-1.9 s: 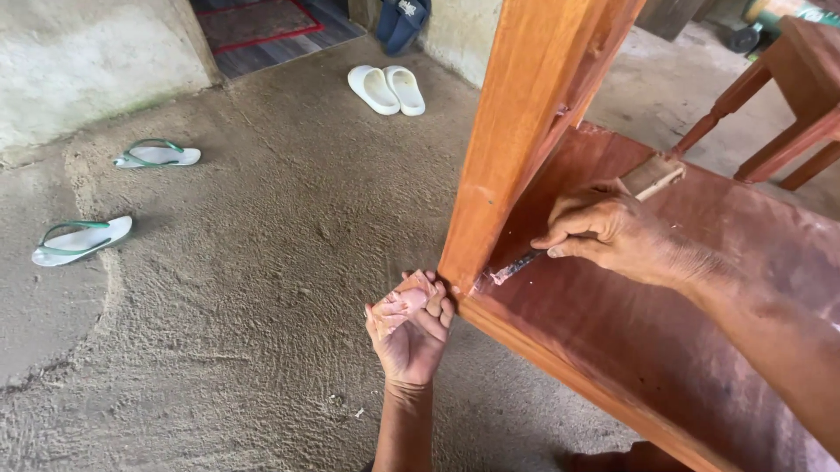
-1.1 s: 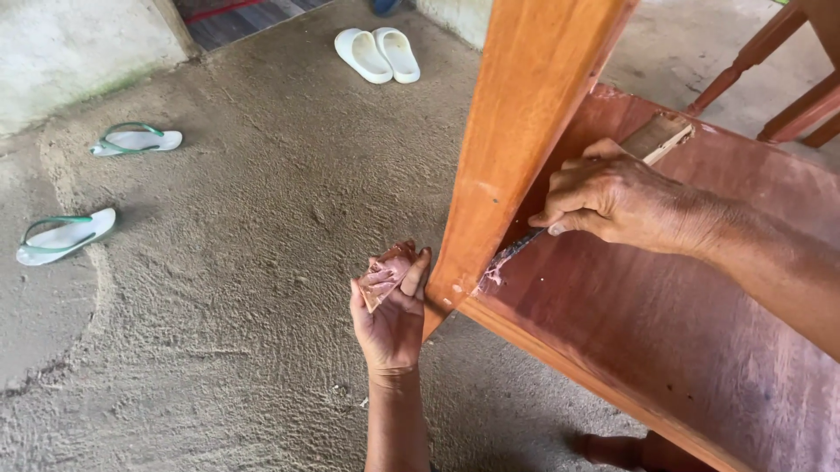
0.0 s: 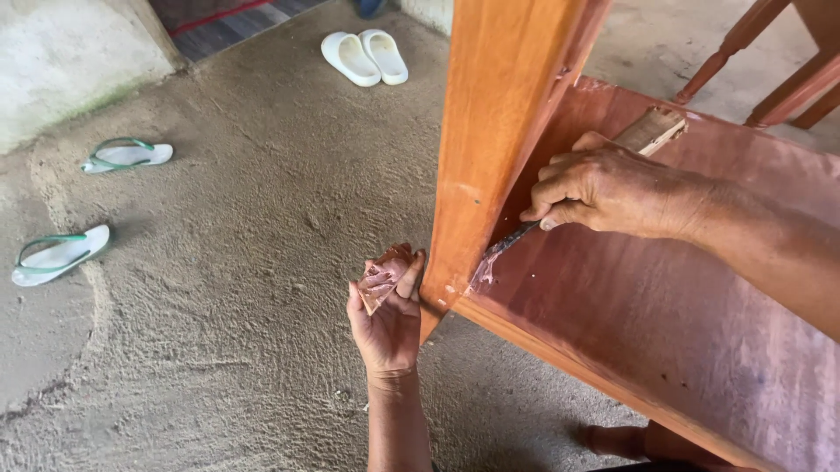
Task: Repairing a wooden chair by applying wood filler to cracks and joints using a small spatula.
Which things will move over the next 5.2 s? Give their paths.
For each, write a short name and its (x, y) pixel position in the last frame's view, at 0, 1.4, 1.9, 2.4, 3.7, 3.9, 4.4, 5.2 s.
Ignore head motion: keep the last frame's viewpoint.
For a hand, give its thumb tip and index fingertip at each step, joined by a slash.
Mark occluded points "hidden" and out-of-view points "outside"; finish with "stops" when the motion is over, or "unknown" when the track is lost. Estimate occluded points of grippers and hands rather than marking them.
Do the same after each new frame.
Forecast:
wooden-handled metal spatula: (584, 187) (598, 211) (593, 209) (699, 212) outside outside outside outside
wood scrap with pink filler: (382, 279) (382, 296) (382, 296) (385, 294) (356, 286) stops
left hand: (348, 283)/(374, 262) (345, 302)/(384, 279) (346, 300)/(386, 275) (349, 300)/(389, 275) (330, 303)/(371, 255) stops
right hand: (543, 232)/(535, 225) (519, 281)/(519, 263) (518, 285)/(518, 274) (631, 267)/(591, 227) (749, 403)/(736, 372) (756, 412)/(738, 384) (797, 411)/(759, 382) (772, 399)/(755, 385)

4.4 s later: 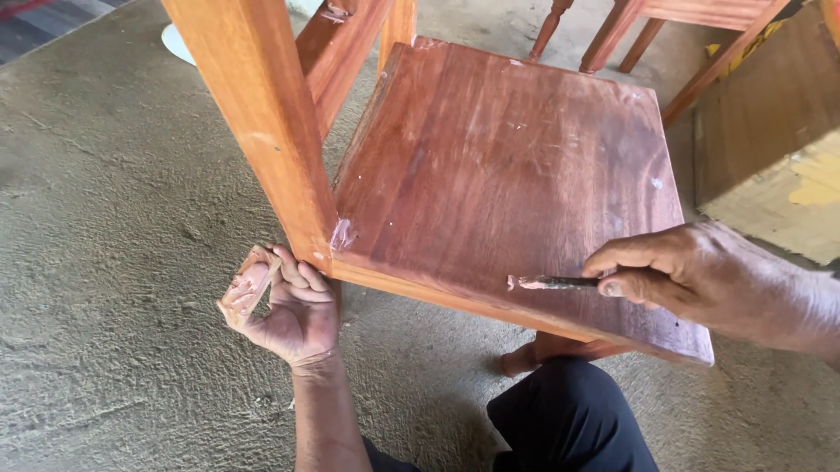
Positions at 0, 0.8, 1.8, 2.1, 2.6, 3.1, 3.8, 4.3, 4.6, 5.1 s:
wooden-handled metal spatula: (676, 285) (670, 280) (673, 302) (681, 300) (669, 294) (699, 245) (737, 199) (694, 157) (675, 166) (691, 155)
left hand: (222, 308)/(256, 251) (219, 308)/(257, 250) (217, 303)/(255, 246) (215, 302)/(256, 246) (215, 304)/(252, 248) (218, 306)/(255, 251) (218, 306)/(264, 251) (224, 304)/(267, 245) stops
right hand: (608, 289)/(585, 275) (595, 286)/(587, 279) (602, 306)/(596, 291) (616, 308)/(605, 295) (604, 303)/(599, 298) (616, 301)/(571, 271) (619, 230)/(581, 204) (582, 247)/(600, 247) (591, 261)/(624, 276) (592, 254)/(634, 255)

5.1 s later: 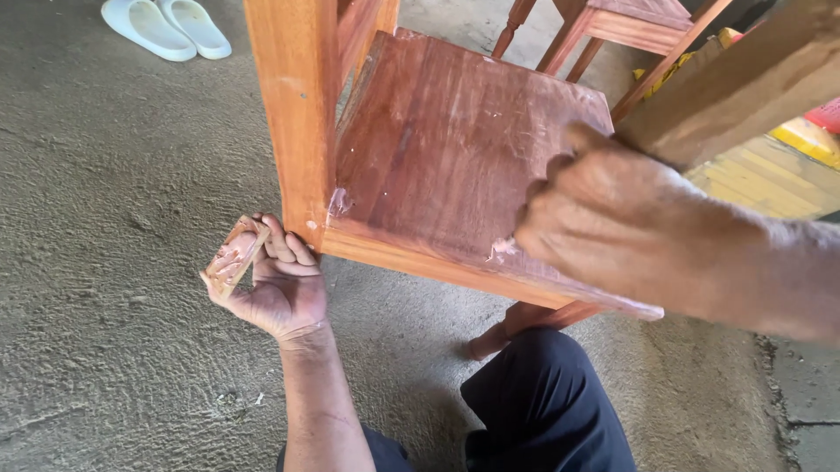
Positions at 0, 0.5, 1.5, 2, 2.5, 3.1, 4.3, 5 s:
wooden-handled metal spatula: (663, 131) (647, 141) (817, 349) (805, 355) (814, 354) (816, 362) outside outside
wood scrap with pink filler: (235, 254) (234, 256) (219, 272) (235, 269) (247, 278) (258, 269) (233, 266) (236, 269)
left hand: (204, 277)/(248, 222) (211, 274)/(248, 221) (219, 293)/(249, 251) (236, 276)/(262, 250) (237, 278)/(275, 242) (265, 261)/(281, 243) (226, 290)/(258, 241) (229, 294)/(261, 245)
right hand: (575, 224)/(614, 221) (574, 244)/(589, 235) (730, 335)/(700, 307) (727, 345)/(707, 328) (736, 344)/(712, 329) (741, 358)/(722, 342) (785, 304)/(755, 287) (762, 308)/(766, 311)

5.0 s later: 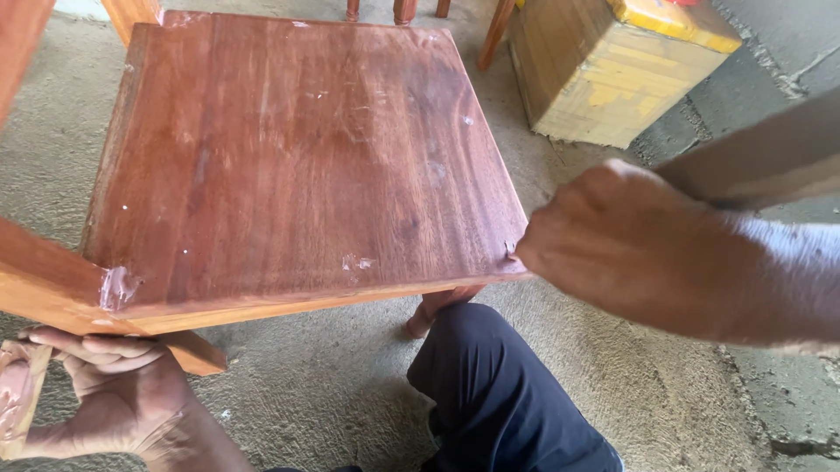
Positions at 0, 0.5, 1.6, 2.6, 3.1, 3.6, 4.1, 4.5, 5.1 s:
wooden-handled metal spatula: (689, 177) (684, 170) (674, 162) (531, 156) (363, 238) (56, 154) (175, 116) (251, 72) (270, 65)
wood scrap with pink filler: (17, 393) (9, 395) (18, 386) outside (28, 405) (43, 386) (52, 387) (48, 388) (41, 386)
left hand: (16, 427)/(49, 349) (13, 423)/(45, 349) (14, 416)/(49, 344) (32, 390)/outside outside/(18, 369) outside/(31, 353) (1, 428)/(37, 352) outside/(36, 349) outside/(27, 348)
right hand: (578, 232)/(583, 234) (569, 242)/(571, 241) (558, 238)/(570, 238) (507, 151)/(511, 152) (340, 270)/(332, 262) (39, 273)/(69, 231) (178, 224)/(195, 194) (335, 183)/(346, 163) (402, 186)/(411, 169)

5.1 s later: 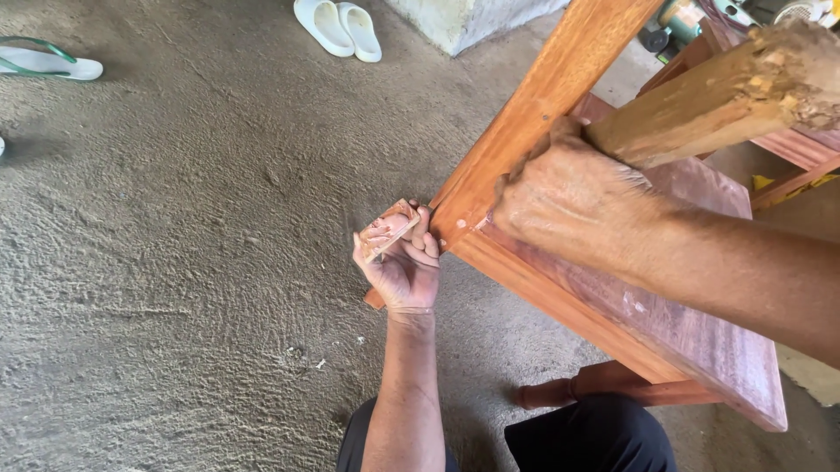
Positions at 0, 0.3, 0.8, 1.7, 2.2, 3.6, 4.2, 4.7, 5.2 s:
wooden-handled metal spatula: (630, 134) (625, 139) (635, 139) (838, 259) (778, 380) (762, 269) (787, 309) (771, 297) (773, 334)
wood scrap with pink filler: (387, 229) (388, 226) (388, 224) (385, 222) (424, 243) (667, 214) (568, 168) (789, 359) (709, 371)
reddish wooden chair: (637, 275) (637, 275) (637, 275) (637, 275) (637, 275) (596, 231) (640, 228) (625, 219) (637, 235)
left hand: (352, 232)/(401, 202) (354, 229)/(403, 200) (353, 228)/(401, 198) (364, 225)/(396, 198) (405, 243)/(439, 207) (692, 218)/(632, 203) (574, 160)/(549, 160) (812, 389)/(768, 370) (728, 398)/(686, 401)
right hand: (660, 279)/(678, 271) (674, 297)/(692, 289) (668, 256)/(686, 248) (794, 256)/(789, 260) (801, 346)/(774, 354) (792, 227)/(770, 238) (817, 268)/(794, 276) (793, 255)/(775, 264) (798, 296)/(778, 307)

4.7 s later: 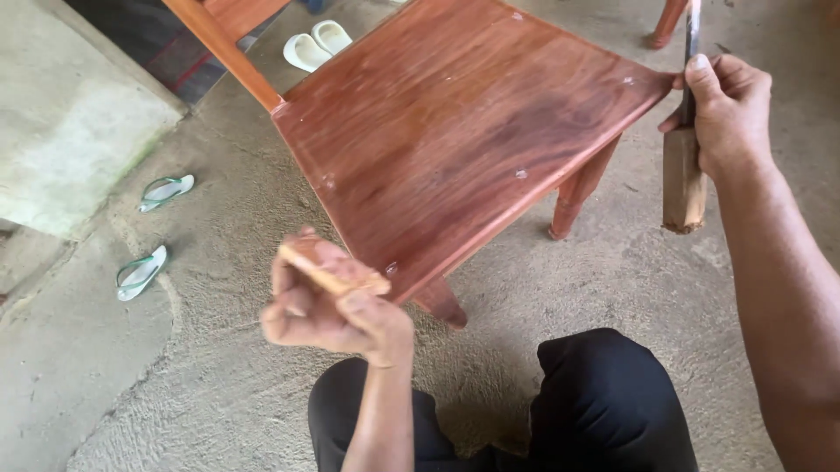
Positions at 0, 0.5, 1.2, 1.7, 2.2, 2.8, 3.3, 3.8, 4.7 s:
wooden-handled metal spatula: (686, 128) (677, 181) (616, 185) (614, 123) (628, 181) (410, 195) (376, 188) (380, 182) (379, 176)
wood scrap with pink filler: (333, 266) (307, 294) (200, 264) (176, 172) (161, 147) (145, 110) (128, 111) (113, 115) (129, 110)
reddish wooden chair: (453, 125) (442, 143) (394, 132) (383, 82) (366, 56) stops
left hand: (340, 291)/(279, 289) (333, 313)/(268, 328) (206, 269)/(161, 280) (195, 170)/(125, 183) (166, 140)/(101, 139) (134, 106)/(94, 101) (106, 113)/(80, 101) (95, 116)/(67, 103) (113, 110)/(82, 101)
right hand: (691, 58)/(677, 81) (693, 118)/(676, 143) (656, 134)/(629, 152) (659, 53)/(636, 79) (641, 135)/(624, 148) (378, 197)/(367, 189) (355, 196)/(317, 191) (362, 190)/(321, 187) (361, 181)/(321, 178)

